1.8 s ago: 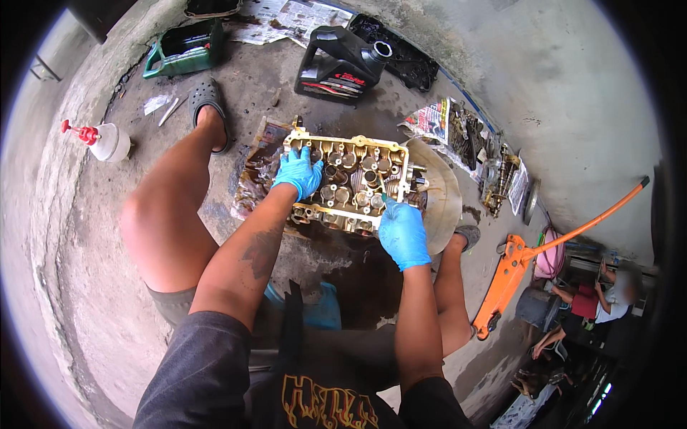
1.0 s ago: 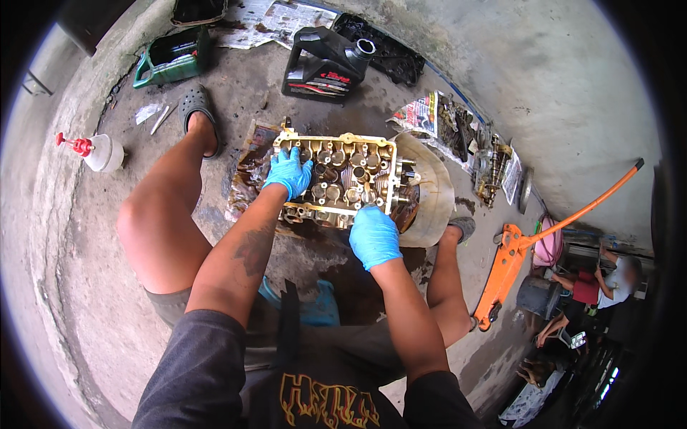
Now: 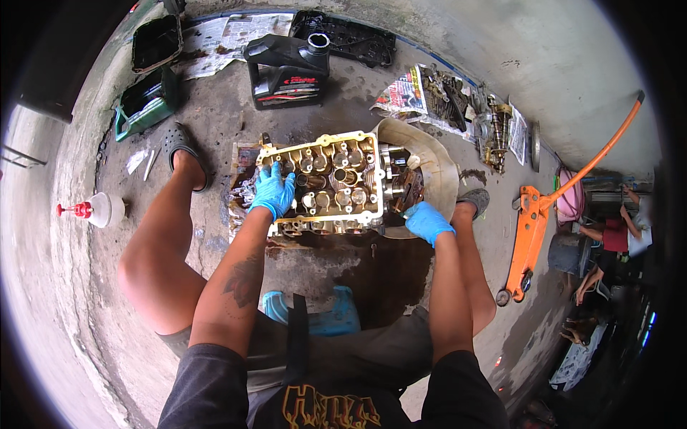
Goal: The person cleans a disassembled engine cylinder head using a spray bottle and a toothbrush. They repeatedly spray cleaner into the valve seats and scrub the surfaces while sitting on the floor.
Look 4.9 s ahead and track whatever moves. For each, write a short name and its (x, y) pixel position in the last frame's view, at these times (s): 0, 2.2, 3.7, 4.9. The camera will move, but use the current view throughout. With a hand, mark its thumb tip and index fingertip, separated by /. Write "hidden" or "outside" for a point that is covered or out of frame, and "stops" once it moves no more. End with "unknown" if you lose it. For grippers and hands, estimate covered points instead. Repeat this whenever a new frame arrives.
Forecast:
green and white toothbrush: (403, 214) hidden hidden (517, 178)
left hand: (291, 176)/(273, 162) (301, 175)/(282, 162) (290, 173)/(272, 160) (83, 207)/(81, 197)
right hand: (410, 220)/(406, 219) (387, 163)/(391, 164) (365, 142)/(365, 139) (515, 192)/(515, 182)

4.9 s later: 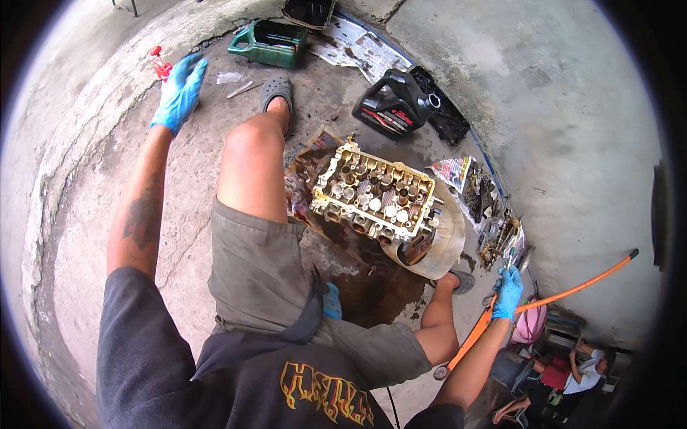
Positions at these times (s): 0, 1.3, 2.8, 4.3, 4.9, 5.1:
green and white toothbrush: (509, 261) (503, 192) (488, 262) (367, 250) (351, 226) (347, 230)
left hand: (203, 65)/(198, 57) (217, 274)/(214, 281) (298, 81)/(301, 85) (299, 152)/(307, 130) (302, 149)/(312, 125) (307, 147)/(311, 125)
right hand: (503, 270)/(506, 263) (494, 224)/(495, 216) (476, 291)/(479, 286) (384, 264)/(384, 267) (364, 240)/(369, 238) (357, 243)/(362, 242)

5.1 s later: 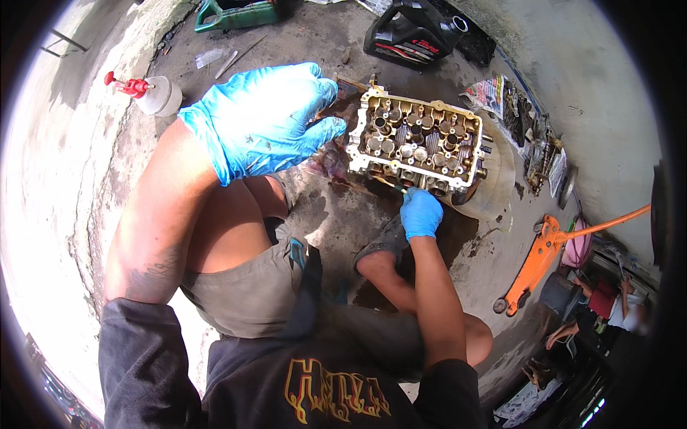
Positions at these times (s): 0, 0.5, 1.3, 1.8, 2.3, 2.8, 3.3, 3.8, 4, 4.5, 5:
green and white toothbrush: (393, 186) (362, 187) (345, 198) (352, 181) (375, 178) (390, 185) (395, 187) (394, 182) (394, 184) (480, 209) (454, 197)
left hand: (334, 134)/(330, 100) (345, 140)/(343, 115) (327, 122)/(326, 101) (329, 123)/(325, 103) (334, 120)/(339, 101) (379, 146)/(383, 121) (377, 146)/(380, 113) (363, 139)/(369, 104) (366, 153)/(374, 117) (336, 159)/(337, 122) (324, 168)/(317, 135)
right hand: (407, 198)/(411, 195) (369, 202)/(369, 205) (356, 206)/(355, 208) (352, 182)/(345, 183) (373, 184)/(365, 190) (388, 198)/(390, 199) (381, 194)/(381, 200) (379, 191)/(384, 201) (385, 189)/(379, 188) (488, 223)/(491, 228) (457, 198)/(452, 196)

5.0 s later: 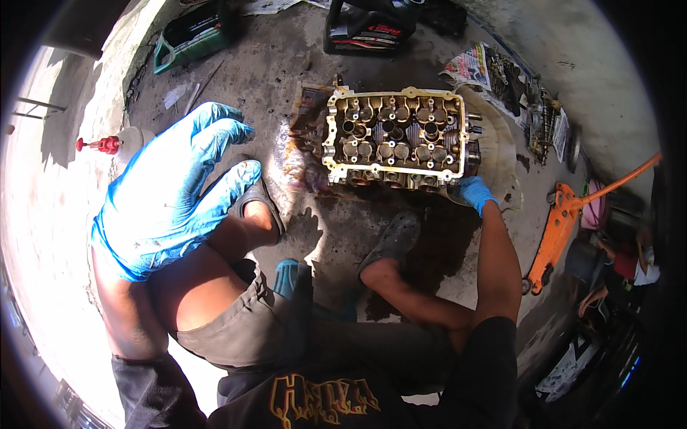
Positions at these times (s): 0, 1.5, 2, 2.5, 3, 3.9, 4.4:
green and white toothbrush: (454, 186) (423, 191) (429, 197) (423, 200) (425, 195) (415, 204) (389, 194)
left hand: (246, 217)/(235, 180) (267, 176)/(267, 136) (277, 173)/(280, 136) (274, 162)/(279, 130) (287, 167)/(289, 131) (265, 155)/(269, 127) (263, 157)/(267, 130)
right hand: (457, 186)/(453, 184) (431, 211)/(430, 207) (428, 216)/(422, 217) (419, 214)/(404, 214) (420, 209)/(406, 210) (424, 223)/(427, 223) (394, 194)/(378, 192)

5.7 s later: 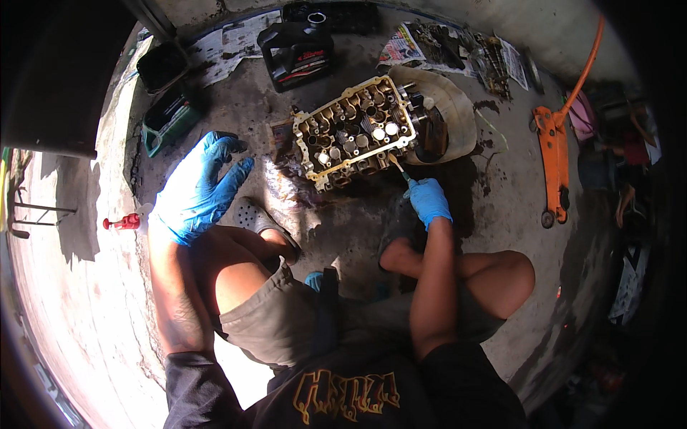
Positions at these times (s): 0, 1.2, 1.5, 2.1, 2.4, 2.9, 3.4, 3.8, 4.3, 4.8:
white pump spray bottle with red top: (137, 221) (137, 221) (137, 221) (137, 221) (137, 221) (137, 221) (137, 221) (149, 227) (235, 192) (404, 243)
green and white toothbrush: (403, 172) (351, 194) (348, 188) (351, 188) (342, 193) (354, 230) (336, 244) stops
left hand: (241, 167)/(239, 150) (246, 172)/(235, 153) (237, 170)/(230, 152) (234, 189)/(229, 167) (236, 182)/(233, 159) (137, 164)/(135, 149) (133, 238)/(112, 223) (151, 232)/(147, 232) (252, 190)/(257, 168) (406, 242)/(406, 223)
right hand: (411, 182)/(412, 193) (358, 206)/(359, 212) (365, 198)/(372, 200) (367, 194)/(376, 197) (344, 192)/(340, 202) (368, 239)/(371, 241) (370, 243)/(369, 236) (369, 223)/(370, 215) (401, 193)/(394, 159) (429, 207)/(426, 198)

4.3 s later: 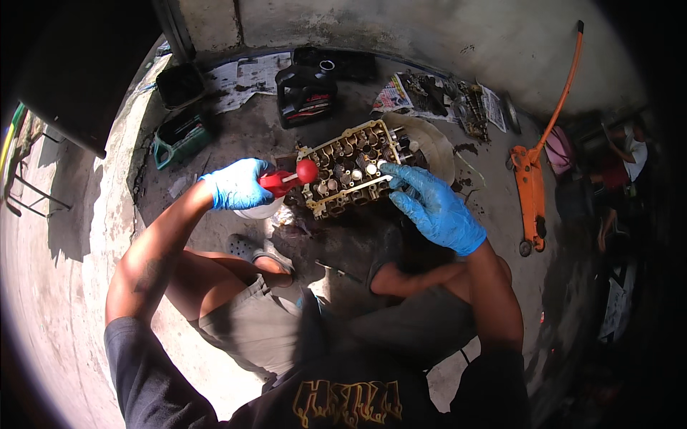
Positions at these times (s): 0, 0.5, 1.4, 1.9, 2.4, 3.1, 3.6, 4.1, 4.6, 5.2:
white pump spray bottle with red top: (264, 193) (390, 259) (387, 260) (386, 259) (388, 256) (387, 254) (388, 245) (405, 244) (413, 258) (386, 268)
left hand: (267, 201)/(272, 185) (392, 264)/(392, 248) (393, 275)/(390, 272) (396, 271)/(394, 269) (396, 270)/(391, 268) (395, 267)/(392, 262) (404, 263)/(396, 251) (404, 261)/(393, 252) (295, 140)/(291, 125) (315, 143)/(310, 125)
right hand: (394, 201)/(388, 177) (414, 228)/(411, 220) (411, 247)/(410, 235) (413, 239)/(409, 228) (408, 237)/(407, 226) (415, 230)/(410, 222) (405, 245)/(407, 253) (422, 231)/(408, 243) (436, 236)/(423, 253) (397, 247)/(390, 266)

